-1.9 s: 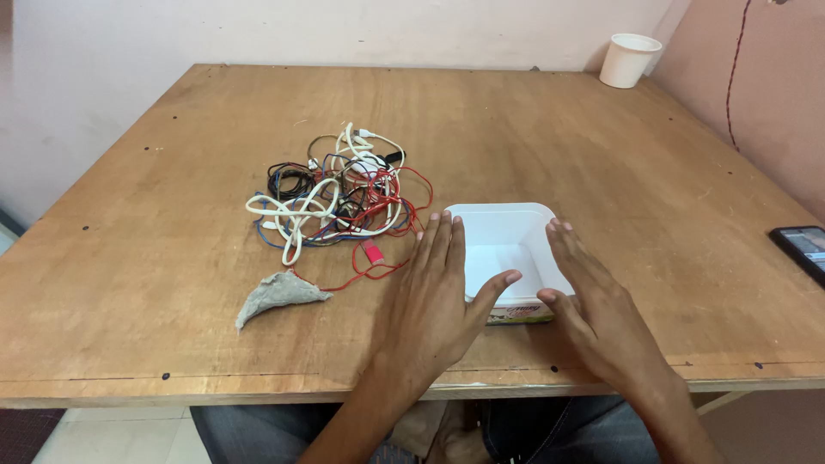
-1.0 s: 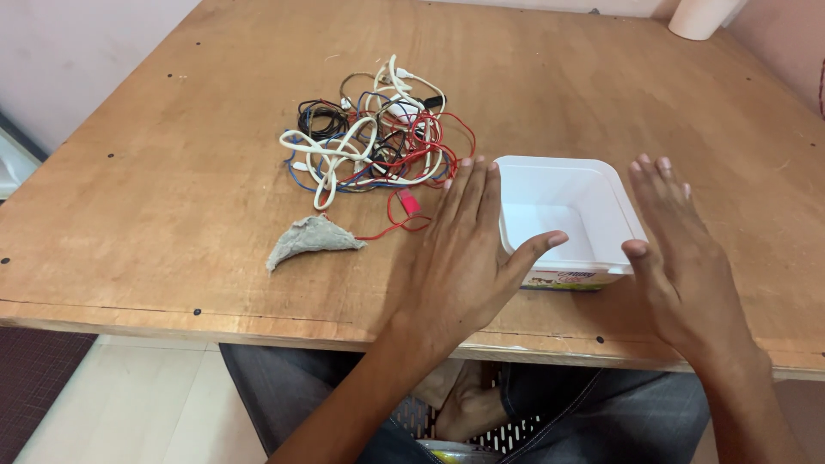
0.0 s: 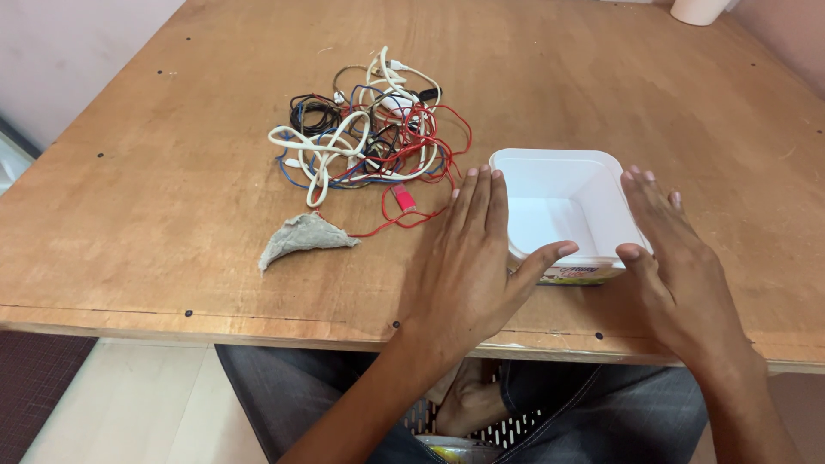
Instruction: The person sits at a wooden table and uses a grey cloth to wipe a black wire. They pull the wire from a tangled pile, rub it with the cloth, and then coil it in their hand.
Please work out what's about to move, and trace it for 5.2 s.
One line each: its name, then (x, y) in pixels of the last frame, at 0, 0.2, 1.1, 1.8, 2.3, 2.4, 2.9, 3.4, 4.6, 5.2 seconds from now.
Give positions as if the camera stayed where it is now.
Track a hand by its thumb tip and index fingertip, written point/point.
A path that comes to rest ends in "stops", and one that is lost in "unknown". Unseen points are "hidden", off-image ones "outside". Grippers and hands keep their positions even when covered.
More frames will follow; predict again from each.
grey cloth: (304, 235) (304, 235) (304, 235) (304, 235) (304, 235) (304, 235) (301, 238) (313, 264) (451, 342) (464, 361)
left hand: (570, 250)/(483, 170) (572, 251)/(486, 171) (577, 253)/(489, 166) (544, 265)/(471, 182) (413, 255)/(385, 188) (360, 249)/(325, 191) (321, 255)/(278, 235) (326, 268)/(305, 263) (234, 116)/(227, 121) (292, 122)/(282, 117)
right hand: (616, 239)/(629, 173) (620, 237)/(632, 174) (635, 228)/(644, 162) (635, 237)/(644, 168) (640, 234)/(645, 167) (645, 237)/(646, 167) (643, 241)/(641, 165) (635, 289)/(625, 195) (475, 327)/(466, 318) (479, 340)/(462, 336)

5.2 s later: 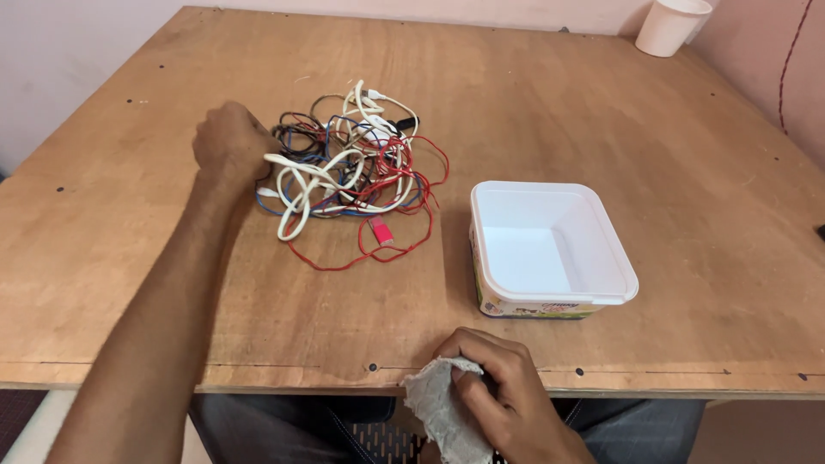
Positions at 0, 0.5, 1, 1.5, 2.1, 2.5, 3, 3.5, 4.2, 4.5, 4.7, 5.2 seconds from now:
grey cloth: (446, 406) (443, 403) (439, 394) (473, 420) (406, 295) (432, 298) (638, 306) (579, 356) (706, 443) (789, 433) (668, 437) (545, 432)
black wire: (298, 135) (292, 127) (196, 76) (231, 155) (344, 253) (379, 247) (382, 229) (393, 367) (239, 218) (133, 127) (155, 130) (236, 242)
left hand: (270, 145)/(260, 140) (254, 90)/(272, 111) (194, 64)/(181, 70) (205, 115)/(203, 109) (362, 212)/(344, 209) (389, 235)/(361, 228) (148, 194)/(132, 181) (252, 185)/(241, 177) (160, 178)/(147, 178) (108, 127)/(86, 136) (88, 109)/(63, 122) (169, 210)/(149, 156)
right hand: (462, 376)/(444, 372) (462, 379)/(444, 372) (466, 378)/(445, 371) (437, 378)/(476, 386) (353, 263)/(367, 252) (381, 253)/(397, 268) (643, 210)/(636, 224) (547, 245)/(539, 246) (597, 432)/(614, 427) (713, 434)/(741, 458) (614, 416)/(628, 422) (501, 435)/(492, 368)

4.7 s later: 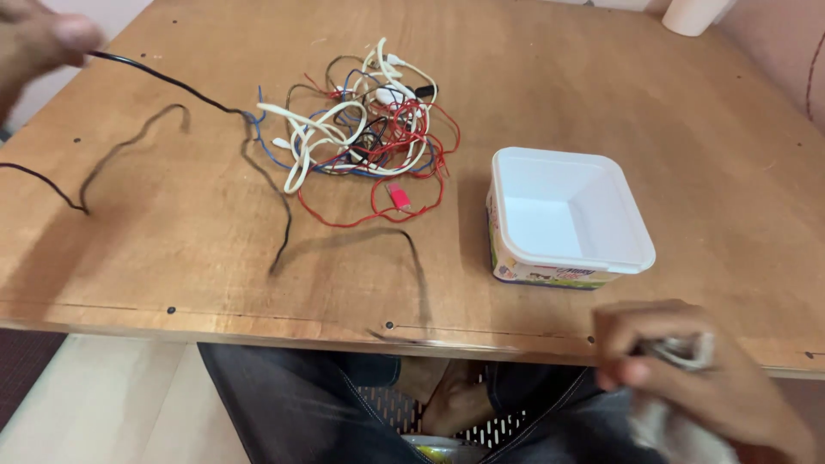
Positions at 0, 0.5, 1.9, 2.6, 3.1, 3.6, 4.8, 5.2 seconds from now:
grey cloth: (677, 400) (556, 391) (473, 235) (452, 258) (465, 269) (477, 262) (519, 284) (531, 288)
black wire: (181, 85) (259, 198) (270, 214) (294, 210) (273, 214) (267, 212) (270, 211) (212, 223)
left hand: (116, 60)/(90, 73) (197, 163)/(178, 106) (434, 215)/(428, 197) (422, 227)/(417, 228) (391, 187)/(393, 214) (462, 216)/(427, 226) (469, 245)/(454, 232) (444, 218)/(443, 209)
right hand: (623, 381)/(635, 390) (511, 396)/(504, 333) (481, 259)/(470, 211) (466, 261)/(467, 211) (484, 275)/(484, 229) (491, 259)/(486, 216) (520, 277)/(513, 247) (532, 280)/(526, 251)

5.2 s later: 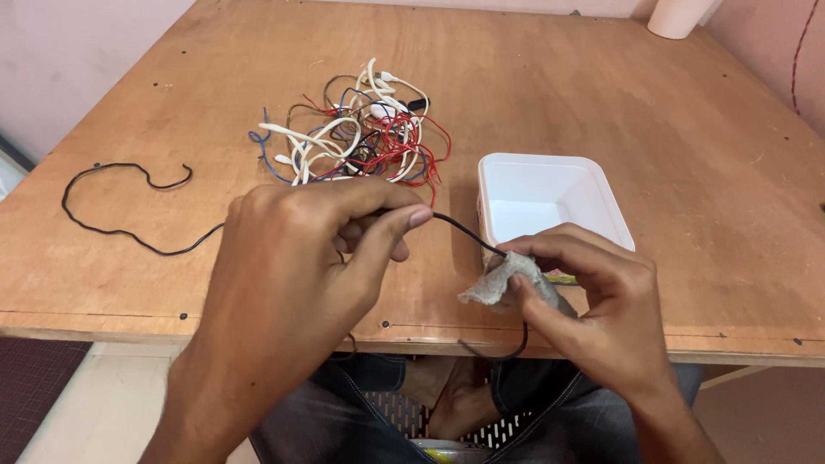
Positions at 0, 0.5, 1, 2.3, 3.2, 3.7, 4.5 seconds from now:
grey cloth: (513, 281) (498, 283) (501, 278) (518, 266) (567, 241) (605, 224) (564, 227)
black wire: (217, 229) (275, 215) (282, 215) (287, 217) (267, 216) stops
left hand: (420, 215)/(422, 208) (460, 256)/(451, 250) (473, 250)/(471, 242) (482, 253)/(474, 251) (485, 224)/(478, 213) (490, 200)/(488, 190) (518, 216)/(515, 204)
right hand: (514, 273)/(508, 246) (501, 279)/(493, 247) (508, 273)/(503, 246) (522, 266)/(517, 229) (577, 238)/(580, 193) (605, 211)/(614, 171) (555, 223)/(559, 191)

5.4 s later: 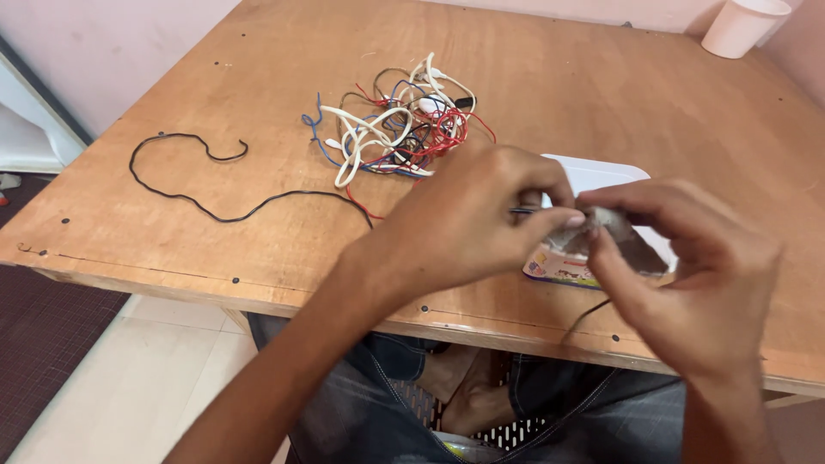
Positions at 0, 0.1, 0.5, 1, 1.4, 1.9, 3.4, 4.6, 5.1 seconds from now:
grey cloth: (608, 237) (611, 237) (607, 239) (602, 247) (614, 246) (613, 239) (634, 255) (649, 261) (648, 263)
black wire: (335, 196) (335, 194) (335, 200) (336, 201) (335, 201) (330, 215) (323, 234) (296, 223) (274, 228)
left hand: (565, 215)/(559, 205) (568, 222)/(559, 207) (563, 233)/(560, 217) (558, 231)/(559, 216) (550, 215)/(551, 202) (551, 204)/(544, 192) (583, 249)/(578, 228) (537, 225)/(537, 215) (529, 226)/(530, 208)
right hand: (601, 231)/(607, 195) (604, 231)/(607, 195) (597, 235)/(598, 201) (594, 242)/(598, 202) (608, 242)/(614, 203) (617, 233)/(632, 194) (618, 248)/(618, 211) (632, 248)/(636, 220) (632, 254)/(632, 223)

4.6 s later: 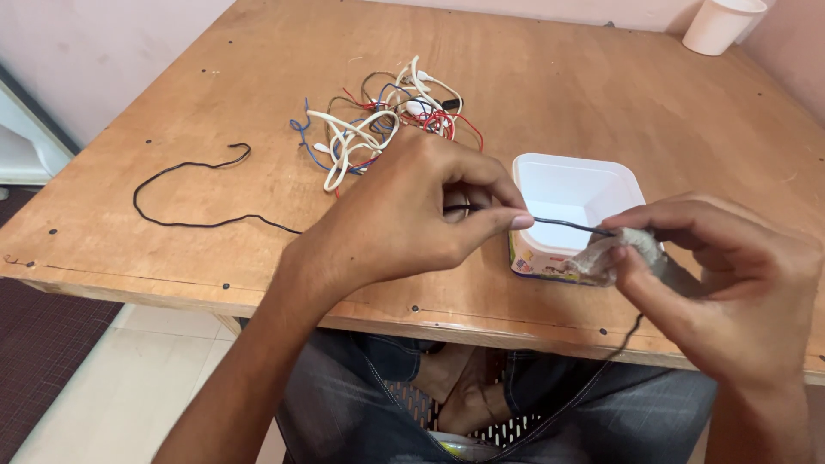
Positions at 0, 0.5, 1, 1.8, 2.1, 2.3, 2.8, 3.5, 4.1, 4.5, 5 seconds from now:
grey cloth: (629, 255) (628, 258) (612, 263) (631, 258) (600, 262) (639, 260) (633, 260) (594, 261) (611, 259) (626, 262) (615, 264)
black wire: (284, 228) (262, 233) (267, 238) (380, 291) (331, 223) (340, 315) (332, 354) (313, 234) (324, 226) (359, 316) (324, 225)
left hand: (520, 224)/(520, 214) (511, 225)/(512, 207) (518, 223)/(517, 201) (507, 205)/(506, 202) (551, 241)/(551, 224) (505, 204)/(503, 196) (514, 213)/(506, 211) (535, 235)/(540, 223) (545, 239)/(551, 225) (526, 232)/(528, 220) (539, 242)/(537, 228)
right hand: (612, 243)/(615, 216) (613, 249)/(612, 219) (589, 253)/(594, 224) (612, 250)/(617, 218) (585, 258)/(589, 223) (619, 250)/(621, 221) (616, 252)/(618, 223) (592, 253)/(593, 218) (601, 253)/(606, 217) (616, 253)/(615, 223) (607, 257)/(606, 228)

